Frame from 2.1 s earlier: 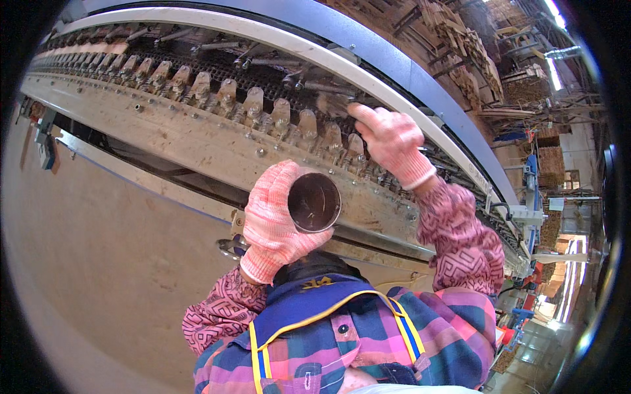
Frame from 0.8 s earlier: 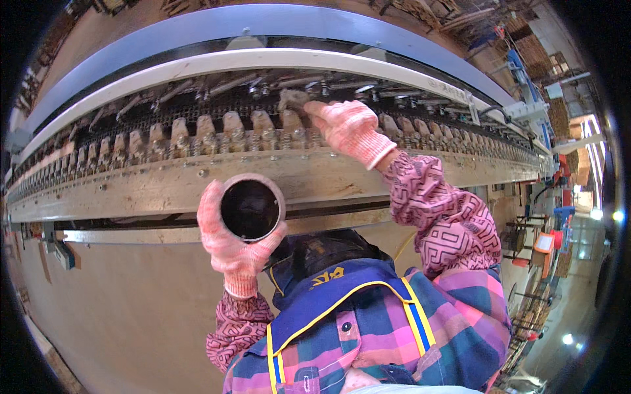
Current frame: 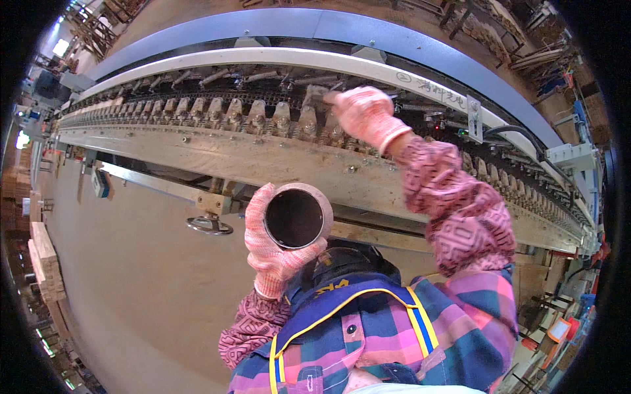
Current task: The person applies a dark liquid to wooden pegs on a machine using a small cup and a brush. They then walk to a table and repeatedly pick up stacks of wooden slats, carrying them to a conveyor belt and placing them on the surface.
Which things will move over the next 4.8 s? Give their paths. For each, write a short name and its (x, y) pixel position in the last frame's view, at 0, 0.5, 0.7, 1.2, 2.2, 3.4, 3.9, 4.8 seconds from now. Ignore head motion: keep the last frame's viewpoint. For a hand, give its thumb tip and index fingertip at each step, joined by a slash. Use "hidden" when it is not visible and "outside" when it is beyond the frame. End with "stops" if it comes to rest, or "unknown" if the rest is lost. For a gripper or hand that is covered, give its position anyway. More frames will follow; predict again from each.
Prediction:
metal cup: (297, 217) (314, 200) (318, 195) (368, 205) (402, 193) (406, 206) (409, 205) (416, 209)
dark-handled paintbrush: (323, 98) (333, 103) (342, 102) (374, 204) (447, 158) (412, 139) (435, 129) (460, 148)
left hand: (324, 243)/(266, 190) (333, 229)/(292, 170) (336, 227)/(297, 164) (378, 224)/(366, 170) (417, 220)/(386, 165) (412, 225)/(397, 171) (410, 229)/(400, 171) (419, 232)/(411, 178)
right hand: (336, 107)/(329, 99) (342, 118)/(337, 104) (356, 118)/(347, 102) (384, 215)/(387, 209) (489, 178)/(474, 166) (433, 158)/(427, 145) (445, 142)/(443, 134) (474, 169)/(471, 155)

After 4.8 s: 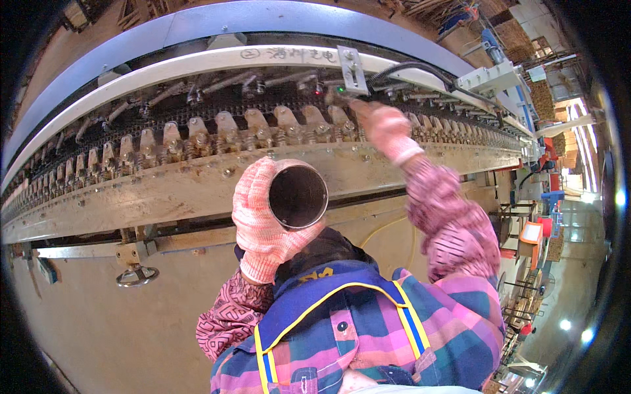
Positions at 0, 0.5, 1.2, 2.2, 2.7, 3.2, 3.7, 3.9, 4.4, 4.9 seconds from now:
metal cup: (297, 195) (371, 203) (365, 183) (375, 157) (367, 157) (359, 156) (353, 176) (361, 170) (389, 173) (389, 162)
dark-handled paintbrush: (347, 101) (320, 99) (342, 95) (344, 97) (333, 106) (333, 106) (350, 107) (422, 124) (385, 166) (402, 158)
left hand: (316, 215)/(274, 166) (393, 222)/(345, 185) (378, 198)/(348, 162) (383, 176)/(349, 133) (385, 177)/(360, 136) (389, 177)/(349, 136) (372, 195)/(327, 155) (377, 187)/(341, 148) (393, 186)/(385, 144) (389, 180)/(379, 133)
right hand: (367, 119)/(358, 105) (355, 112)/(347, 101) (373, 113)/(362, 99) (377, 113)/(366, 96) (343, 219)/(323, 206) (385, 196)/(376, 190) (366, 117)/(363, 104) (445, 133)/(434, 117) (392, 174)/(389, 166) (432, 145)/(418, 147)

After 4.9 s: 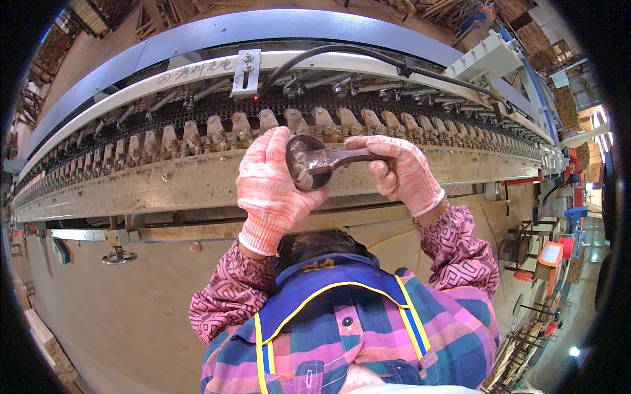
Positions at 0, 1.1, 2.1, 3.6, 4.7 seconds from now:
metal cup: (308, 164) (275, 175) (386, 189) (497, 199) (511, 194)
dark-handled paintbrush: (328, 160) (287, 100) (375, 102) (484, 124) (495, 134)
left hand: (317, 185)/(286, 129) (298, 201)/(245, 148) (403, 211)/(357, 161) (506, 213)/(483, 178) (517, 208)/(504, 177)
right hand: (373, 143)/(355, 145) (303, 119)/(301, 105) (390, 119)/(384, 108) (489, 135)/(487, 129) (499, 147)/(499, 138)

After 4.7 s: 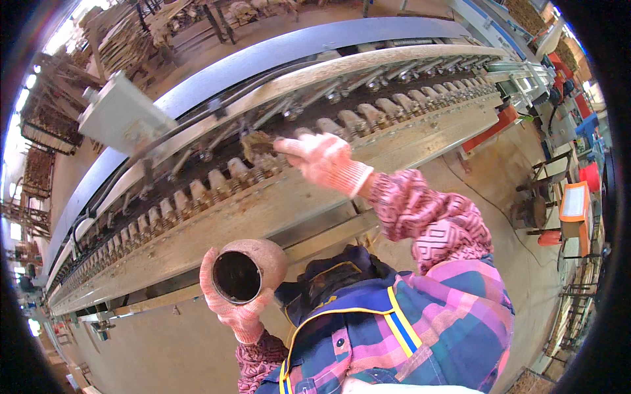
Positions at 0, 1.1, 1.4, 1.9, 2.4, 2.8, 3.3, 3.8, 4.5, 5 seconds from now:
metal cup: (247, 271) (271, 264) (278, 258) (345, 232) (477, 206) (483, 185) (476, 155) (490, 141) (508, 164) (527, 185)
dark-handled paintbrush: (266, 145) (241, 141) (241, 147) (369, 100) (456, 103) (438, 76) (419, 83) (446, 83) (515, 153) (546, 163)
left hand: (273, 292)/(209, 252) (303, 283)/(234, 248) (308, 279)/(242, 237) (373, 258)/(305, 210) (497, 227)/(440, 193) (502, 204)/(462, 166) (500, 172)/(456, 132) (508, 155)/(470, 123) (518, 175)/(513, 142) (531, 200)/(535, 172)
right hand: (292, 157)/(281, 143) (265, 150)/(258, 145) (269, 157)/(261, 150) (389, 112)/(384, 104) (472, 120)/(472, 106) (451, 91)/(447, 87) (440, 92)/(435, 90) (464, 94)/(456, 85) (530, 159)/(523, 150) (539, 185)/(543, 173)

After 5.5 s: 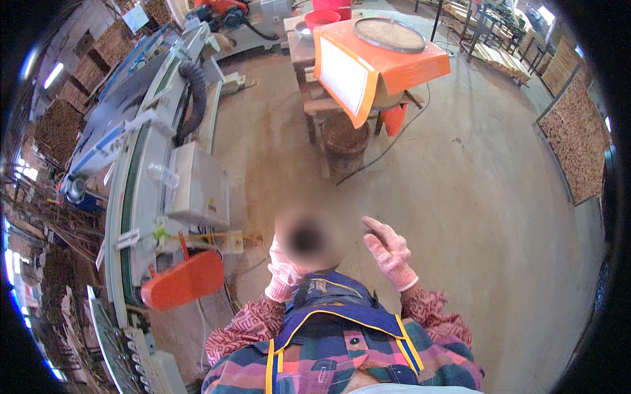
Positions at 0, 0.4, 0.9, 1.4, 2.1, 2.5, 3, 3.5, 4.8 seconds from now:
metal cup: (309, 241) (290, 93) (294, 38) (293, 36) hidden hidden hidden hidden hidden
dark-handled paintbrush: (254, 155) (291, 81) (297, 33) (295, 32) hidden hidden hidden hidden hidden
left hand: (325, 260)/(295, 217) (301, 84)/(277, 73) (304, 32)/(285, 31) (304, 120)/(287, 115) (454, 131)/(446, 129) (479, 114)/(474, 117) (437, 94)/(435, 97) (416, 55)/(414, 60) (357, 2)/(356, 3)
right hand: (366, 240)/(367, 222) (396, 204)/(397, 204) (408, 156)/(408, 165) (416, 153)/(416, 161) (487, 165)/(487, 169) (490, 105)/(489, 108) (496, 99)/(496, 100) (427, 26)/(426, 27) (386, 1)/(385, 2)

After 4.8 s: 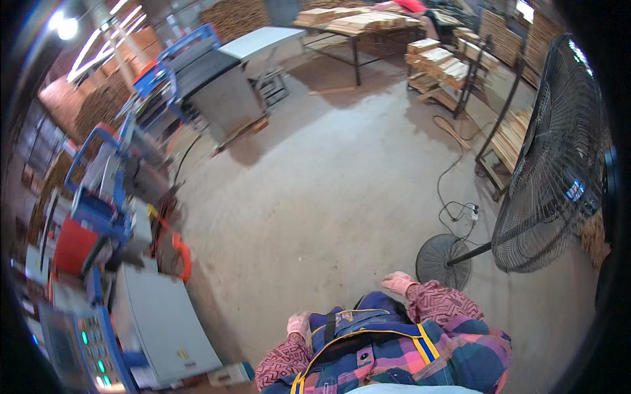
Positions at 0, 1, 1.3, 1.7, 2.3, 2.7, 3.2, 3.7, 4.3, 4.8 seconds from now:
wide wooden slat with a knot: hidden (347, 27) (347, 27) (347, 27) (347, 27) (347, 27) (350, 26) (349, 17) stops
left hand: (310, 318)/(308, 316) (316, 142)/(315, 144) (331, 84)/(329, 88) (328, 81)/(326, 84) (338, 50)/(337, 52) (344, 34)/(340, 38) (345, 33)/(341, 38) (347, 30)/(343, 35) stops
right hand: (387, 286)/(383, 283) (366, 120)/(368, 123) (383, 107)/(384, 110) (373, 75)/(374, 77) (361, 37)/(362, 40) (363, 35)/(364, 38) (364, 25)/(364, 26) (363, 17)/(360, 19) stops

